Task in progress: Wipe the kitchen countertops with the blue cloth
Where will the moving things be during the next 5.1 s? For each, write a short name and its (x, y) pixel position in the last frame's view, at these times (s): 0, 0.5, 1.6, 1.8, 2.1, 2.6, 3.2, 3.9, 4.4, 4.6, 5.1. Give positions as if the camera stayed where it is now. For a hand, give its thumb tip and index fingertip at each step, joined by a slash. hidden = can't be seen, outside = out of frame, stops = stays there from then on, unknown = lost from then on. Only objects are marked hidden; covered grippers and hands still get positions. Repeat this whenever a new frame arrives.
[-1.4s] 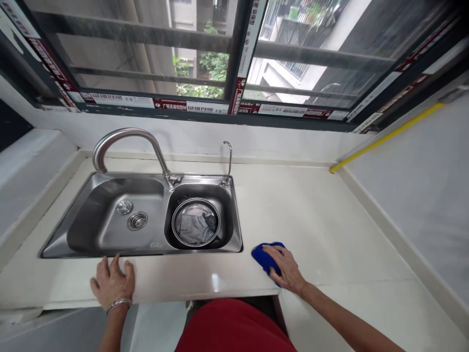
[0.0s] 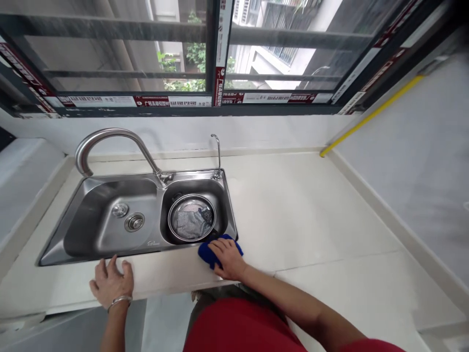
blue cloth: (218, 251) (289, 245) (230, 182) (230, 183) (234, 202) (247, 242) (330, 246) (239, 244) (293, 249) (275, 255) (217, 255)
right hand: (216, 267)/(207, 247) (285, 255)/(280, 237) (224, 187)/(222, 178) (224, 188)/(221, 179) (227, 209)/(223, 202) (250, 252)/(239, 237) (324, 240)/(334, 236) (233, 248)/(233, 230) (290, 252)/(295, 236) (272, 259)/(274, 240) (211, 271)/(207, 246)

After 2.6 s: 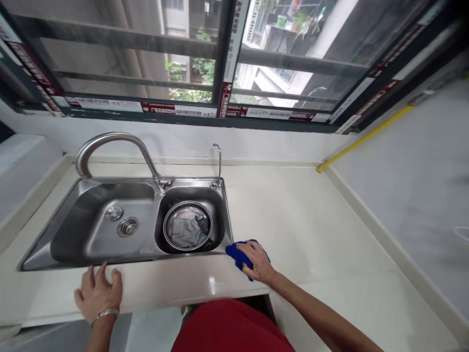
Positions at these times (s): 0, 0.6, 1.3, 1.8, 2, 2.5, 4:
blue cloth: (245, 255) (328, 264) (237, 257) (291, 265) (273, 270) (213, 267) (172, 282)
left hand: (114, 268)/(106, 263) (119, 264)/(109, 260) (118, 266)/(108, 262) (118, 267)/(107, 262) (118, 267)/(107, 262) (116, 268)/(106, 263) (107, 279)/(102, 270)
right hand: (247, 266)/(237, 249) (322, 258)/(332, 254) (230, 261)/(231, 242) (287, 268)/(293, 252) (270, 275)/(272, 255) (205, 285)/(203, 257) (173, 300)/(160, 283)

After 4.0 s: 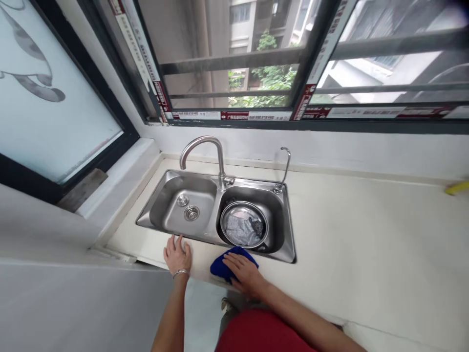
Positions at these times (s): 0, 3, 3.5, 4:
blue cloth: (232, 264) (300, 181) (300, 200) (302, 221)
right hand: (232, 279)/(222, 261) (287, 185)/(285, 175) (287, 208)/(282, 198) (296, 235)/(285, 223)

